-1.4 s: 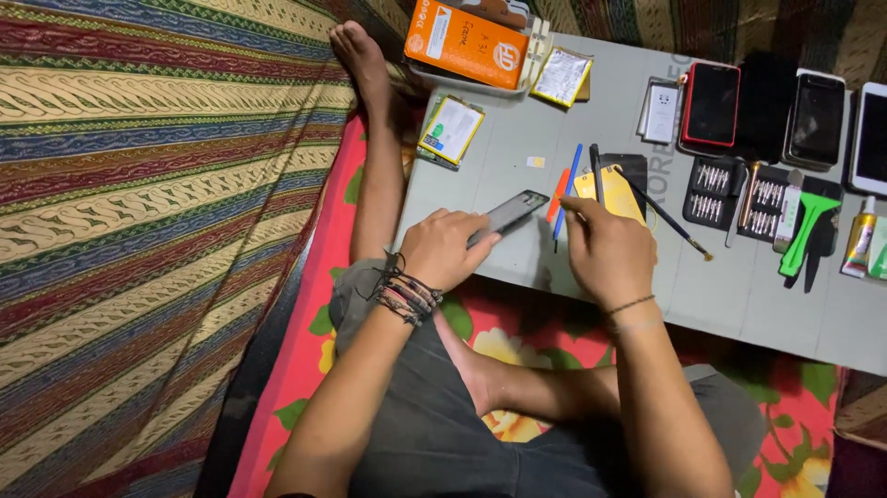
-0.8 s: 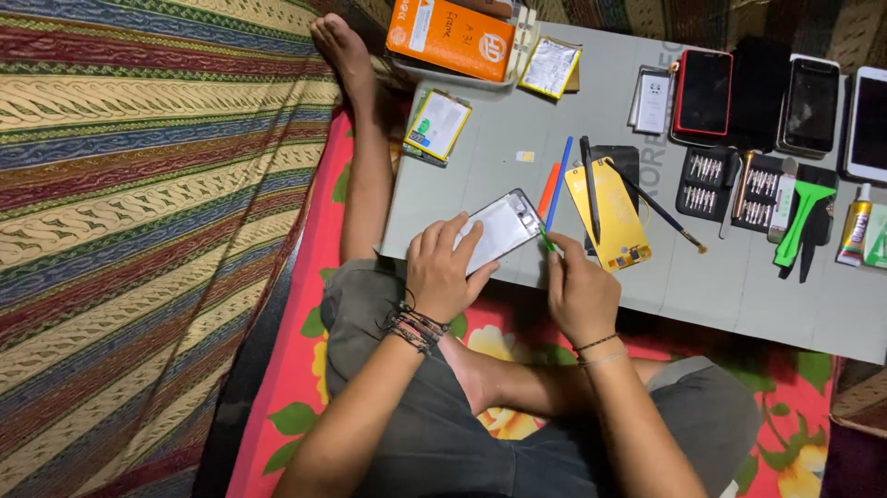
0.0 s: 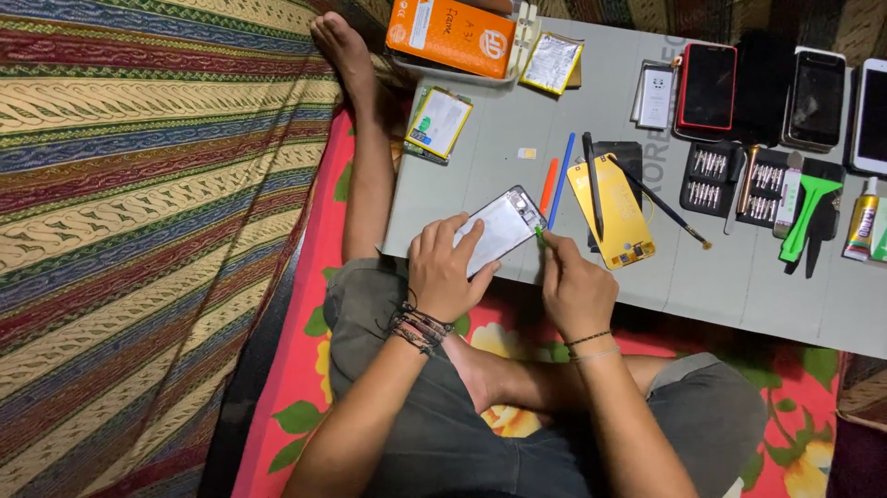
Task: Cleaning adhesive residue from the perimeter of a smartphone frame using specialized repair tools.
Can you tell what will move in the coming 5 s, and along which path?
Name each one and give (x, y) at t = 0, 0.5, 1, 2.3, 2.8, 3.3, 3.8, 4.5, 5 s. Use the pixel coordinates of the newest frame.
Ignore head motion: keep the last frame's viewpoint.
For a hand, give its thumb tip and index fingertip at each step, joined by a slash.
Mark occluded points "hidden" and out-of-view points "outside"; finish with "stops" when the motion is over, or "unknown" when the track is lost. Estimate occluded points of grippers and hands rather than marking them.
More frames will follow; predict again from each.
smartphone frame with silver panel: (498, 228) (496, 226) (496, 228) (476, 197) (476, 198) (478, 195) stops
thin green pry tool: (542, 235) (537, 236) hidden (530, 207) (529, 211) (529, 212) (526, 210) (525, 208) (510, 214)
left hand: (498, 260)/(482, 222) (499, 259)/(480, 222) (498, 261)/(479, 223) (475, 226)/(462, 185) (470, 230)/(463, 187) (466, 231)/(460, 181) (469, 230)/(465, 181) stops
right hand: (553, 251)/(546, 240) (549, 255)/(543, 241) (547, 252)/(543, 237) (532, 213)/(524, 195) (528, 216)/(523, 199) (536, 221)/(533, 207) (532, 220)/(531, 207) (533, 220)/(532, 207) (518, 229)/(518, 217)

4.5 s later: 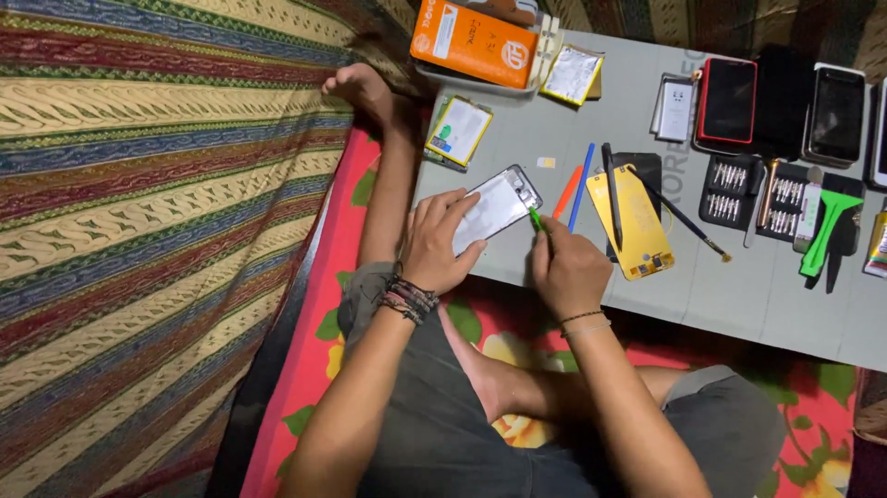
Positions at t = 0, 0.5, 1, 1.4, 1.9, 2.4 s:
left hand: (484, 240)/(479, 195) (484, 238)/(482, 192) (479, 240)/(493, 193) (480, 240)/(494, 200) stops
right hand: (546, 233)/(545, 220) (530, 241)/(531, 229) (556, 224)/(550, 211) (549, 229)/(543, 217) stops

